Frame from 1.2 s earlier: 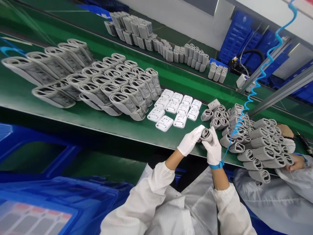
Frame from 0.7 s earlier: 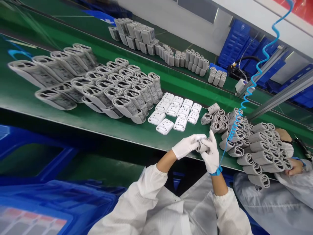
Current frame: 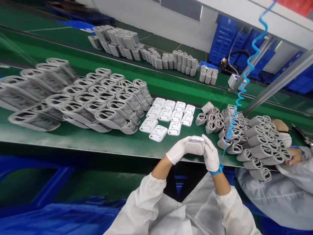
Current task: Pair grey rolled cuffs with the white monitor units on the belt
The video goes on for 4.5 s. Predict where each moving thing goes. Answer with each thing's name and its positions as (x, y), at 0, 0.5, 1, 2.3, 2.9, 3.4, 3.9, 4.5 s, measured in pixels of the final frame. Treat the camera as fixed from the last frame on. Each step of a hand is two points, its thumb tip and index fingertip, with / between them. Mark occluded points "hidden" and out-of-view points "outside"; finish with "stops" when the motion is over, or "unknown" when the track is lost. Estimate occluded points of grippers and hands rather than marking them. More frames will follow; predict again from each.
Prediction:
grey rolled cuff: (195, 148) (185, 149) (185, 152) (193, 143) (204, 122) (204, 97) (209, 102) (209, 102)
white monitor unit: (196, 139) (187, 141) (188, 144) (191, 151) (206, 111) (203, 92) (210, 97) (210, 97)
grey rolled cuff: (201, 119) (201, 119) (201, 119) (201, 119) (201, 119) (201, 119) (201, 119) (194, 127)
white monitor unit: (175, 129) (175, 129) (175, 129) (175, 129) (175, 129) (175, 129) (175, 129) (176, 135)
left hand: (196, 141)/(198, 140) (196, 142)/(196, 142) (195, 145)/(193, 142) (194, 152)/(193, 131) (175, 140)/(177, 129) (178, 143)/(186, 138) (175, 139)/(179, 130) (178, 144)/(176, 131)
right hand: (204, 144)/(201, 136) (202, 143)/(199, 137) (196, 149)/(196, 139) (195, 140)/(190, 139) (191, 109)/(192, 107) (191, 87)/(193, 87) (196, 109)/(198, 103) (194, 130)/(192, 122)

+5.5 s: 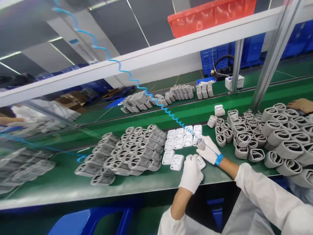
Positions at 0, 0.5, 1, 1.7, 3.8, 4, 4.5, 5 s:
grey rolled cuff: (201, 144) (201, 138) (204, 137) (199, 134) (202, 133) (205, 130) (204, 132) (204, 133)
white monitor unit: (200, 163) (203, 157) (192, 141) (191, 131) (190, 134) (193, 134) stops
left hand: (197, 170)/(198, 156) (200, 161)/(197, 149) (191, 140)/(191, 137) (190, 130)/(191, 122) (195, 131)/(193, 129) (197, 131)/(197, 131) (197, 129)/(200, 133) (199, 133)/(200, 132)
right hand: (198, 150)/(198, 139) (196, 142)/(199, 131) (203, 133)/(201, 132) (199, 133)/(196, 128) (200, 133)/(203, 127) (201, 133)/(209, 127) (201, 137)/(206, 129) (200, 136)/(203, 126)

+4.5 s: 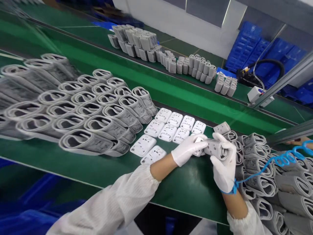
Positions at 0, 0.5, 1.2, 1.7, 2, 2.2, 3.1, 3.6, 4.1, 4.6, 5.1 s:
grey rolled cuff: (216, 149) (215, 150) (216, 150) (208, 148) (208, 150) (212, 149) (211, 148) (209, 148) (208, 149) (211, 145) (207, 152)
white monitor unit: (200, 146) (201, 144) (201, 145) (197, 140) (194, 144) (194, 142) (194, 143) (195, 143) (196, 142) (199, 143) (208, 140)
left hand: (211, 143)/(207, 144) (208, 146)/(209, 145) (209, 148)/(210, 146) (206, 139)/(206, 140) (206, 139)/(203, 141) (200, 127)/(202, 134) (197, 136)/(209, 127) (200, 140)/(210, 129) (197, 148)/(210, 128) (205, 159)/(209, 126) (209, 150)/(216, 137)
right hand: (211, 156)/(222, 147) (208, 152)/(219, 140) (209, 152)/(215, 145) (199, 158)/(213, 135) (202, 154)/(209, 135) (203, 156)/(217, 137) (209, 150)/(208, 139) (208, 150)/(206, 139) (205, 151)/(206, 141) (202, 152)/(208, 138) (207, 156)/(208, 145)

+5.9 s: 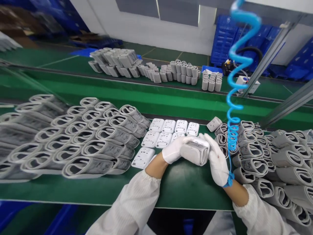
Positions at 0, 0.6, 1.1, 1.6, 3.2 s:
grey rolled cuff: (194, 153) (193, 151) (198, 155) (198, 133) (204, 113)
white monitor unit: (199, 143) (197, 141) (202, 145) (198, 144) (205, 107)
left hand: (199, 144)/(202, 142) (199, 143)/(198, 144) (202, 147)/(201, 144) (195, 131)/(197, 124) (182, 127)/(186, 121)
right hand: (208, 149)/(202, 134) (201, 147)/(199, 135) (200, 149)/(201, 135) (199, 145)/(201, 133) (209, 120)/(211, 114)

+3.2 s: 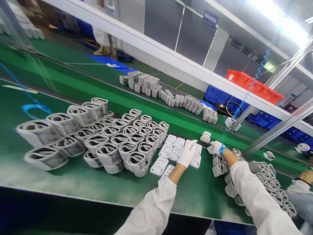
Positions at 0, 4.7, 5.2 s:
grey rolled cuff: (212, 149) (198, 158) (201, 158)
white monitor unit: (168, 172) (177, 176) (179, 178)
left hand: (195, 145)/(197, 142) (177, 181)/(177, 167) (184, 181)/(179, 173)
right hand: (208, 145)/(210, 141) (198, 161)/(198, 153) (199, 160)/(201, 153)

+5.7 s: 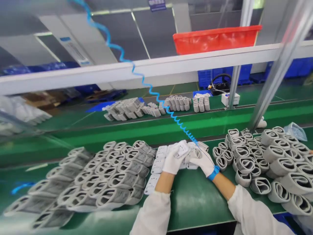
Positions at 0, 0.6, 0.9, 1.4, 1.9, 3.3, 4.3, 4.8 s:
grey rolled cuff: (194, 155) (192, 156) (189, 158) (192, 153) (193, 153) (193, 150) (190, 156) (187, 158)
white monitor unit: (181, 150) (178, 148) (179, 149) (182, 150) (182, 152) (185, 152) (186, 150) (189, 151)
left hand: (178, 147)/(179, 142) (181, 150)/(180, 139) (185, 151)/(184, 143) (172, 145)/(185, 141) (178, 152)/(188, 144) (184, 155)/(188, 143) (190, 155)/(192, 152) unknown
right hand: (188, 160)/(191, 148) (192, 152)/(194, 144) (188, 160)/(189, 149) (188, 157)/(192, 146) (192, 153)/(193, 142) (186, 159)/(191, 147) (189, 163)/(186, 151) (193, 150)/(190, 147)

